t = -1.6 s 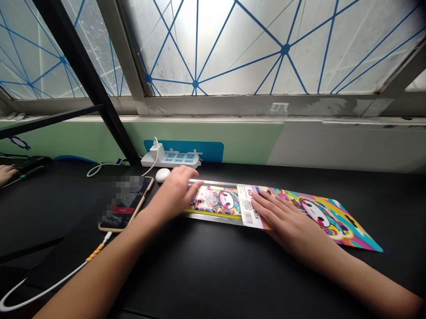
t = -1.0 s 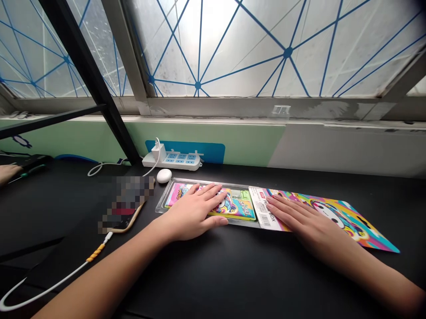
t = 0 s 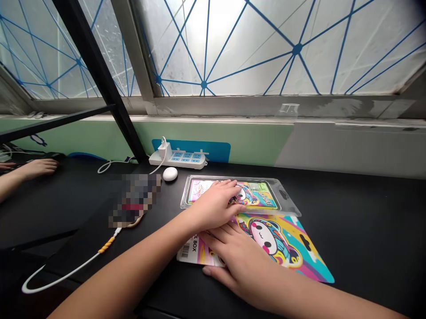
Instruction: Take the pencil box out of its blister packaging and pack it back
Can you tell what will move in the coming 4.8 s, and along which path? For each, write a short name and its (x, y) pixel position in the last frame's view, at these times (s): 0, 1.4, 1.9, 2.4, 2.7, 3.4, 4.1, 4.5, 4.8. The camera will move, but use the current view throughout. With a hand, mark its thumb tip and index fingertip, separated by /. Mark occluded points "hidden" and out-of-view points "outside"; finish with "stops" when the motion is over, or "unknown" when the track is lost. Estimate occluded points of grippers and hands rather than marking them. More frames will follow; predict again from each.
colorful cartoon pencil box: (234, 194) (233, 192) (230, 192) (241, 239) (239, 238) (248, 242) (252, 244) (249, 236) (243, 233)
printed cardboard backing card: (253, 244) (241, 216) stops
left hand: (243, 208)/(244, 192) (232, 197)/(230, 184) (213, 188)/(212, 176) (193, 241)/(204, 226) (198, 251)/(197, 210) (200, 257)/(190, 196) (206, 251)/(203, 224) (202, 249)/(194, 208) (199, 255)/(191, 199)
right hand: (205, 269)/(194, 233) (251, 200)/(253, 186) (254, 199)/(257, 186) (297, 265)/(279, 256) (279, 269)/(275, 249) (295, 212)/(282, 209) (300, 233)/(294, 229) (284, 217)/(282, 224) (260, 222)/(262, 220)

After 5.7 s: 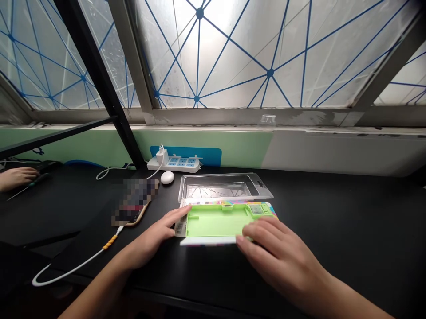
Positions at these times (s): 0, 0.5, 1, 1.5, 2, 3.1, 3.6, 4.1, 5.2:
colorful cartoon pencil box: (228, 223) (233, 223) (231, 224) (225, 179) (224, 186) (215, 183) (213, 184) (212, 185) (213, 206)
printed cardboard backing card: (226, 203) (226, 203) (226, 203) (226, 203) (226, 203) (237, 227) (236, 228) (240, 240) (298, 223)
clear plastic blister tray: (224, 187) (224, 187) (224, 187) (224, 187) (224, 187) (219, 184) (217, 184) (217, 185) (217, 206)
left hand: (181, 225)/(193, 207) (187, 227)/(191, 205) (193, 241)/(189, 200) (206, 185)/(196, 165) (205, 193)/(199, 178) (219, 185)/(215, 172) (221, 201)/(215, 175) (215, 188)/(214, 177) (224, 203)/(219, 197)
right hand: (247, 252)/(235, 250) (280, 248)/(271, 208) (277, 242)/(271, 214) (255, 190)/(254, 174) (251, 204)/(246, 191) (239, 218)/(244, 214) (240, 216)/(245, 212) (245, 213)/(255, 214) (272, 205)/(282, 210)

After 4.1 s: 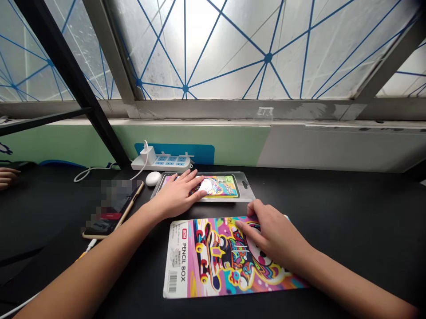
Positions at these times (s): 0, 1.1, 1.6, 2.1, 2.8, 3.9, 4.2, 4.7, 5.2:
colorful cartoon pencil box: (203, 187) (203, 212) (201, 209) (198, 210) (230, 214) hidden hidden hidden hidden
printed cardboard backing card: (233, 253) (299, 230) (306, 227) (289, 227) (304, 227) (237, 216) (238, 217) (239, 219) (241, 212)
clear plastic blister tray: (206, 189) (207, 214) (207, 213) (203, 214) (233, 217) hidden hidden hidden hidden
left hand: (206, 191)/(205, 178) (216, 208)/(210, 201) (213, 208)/(206, 198) (218, 209)/(211, 199) (167, 164)/(195, 172) (191, 193)/(192, 175) (194, 190)/(192, 173) (194, 188)/(194, 179) (191, 173)/(195, 178)
right hand: (239, 220)/(250, 220) (269, 209)/(280, 213) (278, 207)/(291, 211) (263, 204)/(273, 210) (275, 207)/(276, 206) (229, 194)/(234, 191) (247, 197)/(251, 201) (245, 201)/(253, 204) (247, 200)/(259, 192)

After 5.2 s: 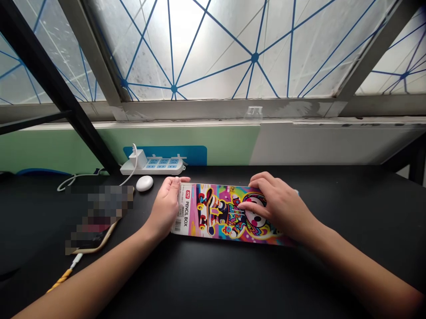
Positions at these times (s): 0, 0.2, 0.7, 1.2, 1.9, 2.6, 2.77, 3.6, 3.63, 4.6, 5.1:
colorful cartoon pencil box: hidden (234, 186) (232, 208) (227, 216) (236, 217) (227, 207) (225, 213) hidden hidden (204, 199) (169, 191)
printed cardboard backing card: (234, 213) (236, 204) (232, 216) (233, 238) (241, 240) (234, 198) (237, 201) (255, 204) (255, 204) (271, 203) (247, 205)
clear plastic blister tray: hidden (236, 185) (232, 206) (229, 219) (238, 219) (229, 208) (227, 215) hidden hidden (200, 203) (164, 194)
left hand: (182, 176)/(187, 181) (175, 174)/(183, 180) (164, 165)/(171, 185) (200, 236)/(209, 198) (204, 232)/(216, 193) (169, 169)/(180, 168) (182, 175)/(184, 177) (206, 200)/(195, 207) (207, 200)/(195, 207) (173, 188)/(165, 190) (203, 199)/(203, 181)
right hand: (240, 201)/(251, 191) (244, 197)/(256, 191) (243, 212)/(249, 209) (237, 234)/(223, 216) (243, 203)/(244, 195) (244, 215)/(249, 208) (243, 216)/(236, 210) (223, 238)/(213, 207) (223, 238)/(213, 208) (251, 232)/(236, 205) (224, 230)/(213, 206)

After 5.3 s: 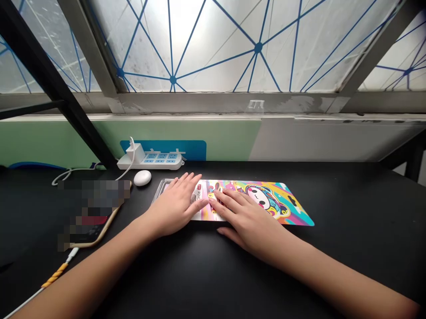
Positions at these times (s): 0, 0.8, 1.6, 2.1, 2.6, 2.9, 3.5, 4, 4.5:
colorful cartoon pencil box: (172, 188) (202, 197) (194, 192) (183, 184) (196, 192) (203, 191) (203, 191) (203, 191) (212, 188)
printed cardboard backing card: (249, 201) (268, 203) (275, 194) (281, 193) (219, 237) (214, 233) (218, 234) (219, 235) (215, 229)
clear plastic blister tray: (162, 188) (201, 201) (193, 194) (184, 186) (197, 193) (209, 190) stops
left hand: (207, 200)/(201, 178) (213, 210)/(209, 190) (212, 212)/(206, 182) (193, 188)/(192, 174) (207, 202)/(208, 186) (207, 203)/(208, 185) (207, 197)/(212, 188) (199, 189)/(207, 183) (197, 194)/(198, 181)
right hand: (222, 225)/(209, 202) (232, 222)/(220, 199) (257, 201)/(231, 191) (270, 197)/(245, 182) (172, 285)/(168, 246) (171, 263)/(166, 243) (169, 271)/(166, 244) (174, 256)/(181, 255) (232, 194)/(233, 181)

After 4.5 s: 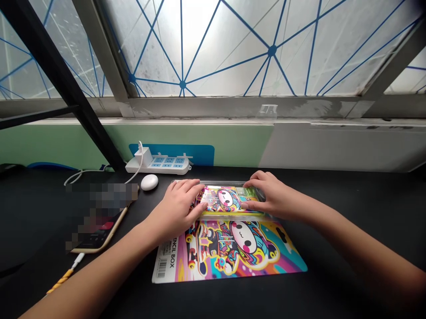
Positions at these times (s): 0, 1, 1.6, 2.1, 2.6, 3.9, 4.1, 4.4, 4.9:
colorful cartoon pencil box: (222, 198) (221, 196) (223, 197) (223, 192) (227, 280) (243, 280) (248, 277) (245, 266) (242, 262)
left hand: (206, 203)/(206, 189) (205, 233)/(212, 187) (203, 198)/(202, 173) (196, 197)/(200, 182) (185, 280)/(189, 236) (183, 284)/(184, 237) (186, 283)/(189, 243) (188, 272)/(186, 230) (190, 275)/(189, 230)
right hand: (242, 205)/(243, 190) (240, 199)/(244, 187) (243, 203)/(253, 189) (253, 197)/(253, 186) (286, 298)/(272, 294) (301, 318)/(283, 252) (294, 276)/(283, 246) (290, 251)/(280, 226) (288, 250)/(282, 227)

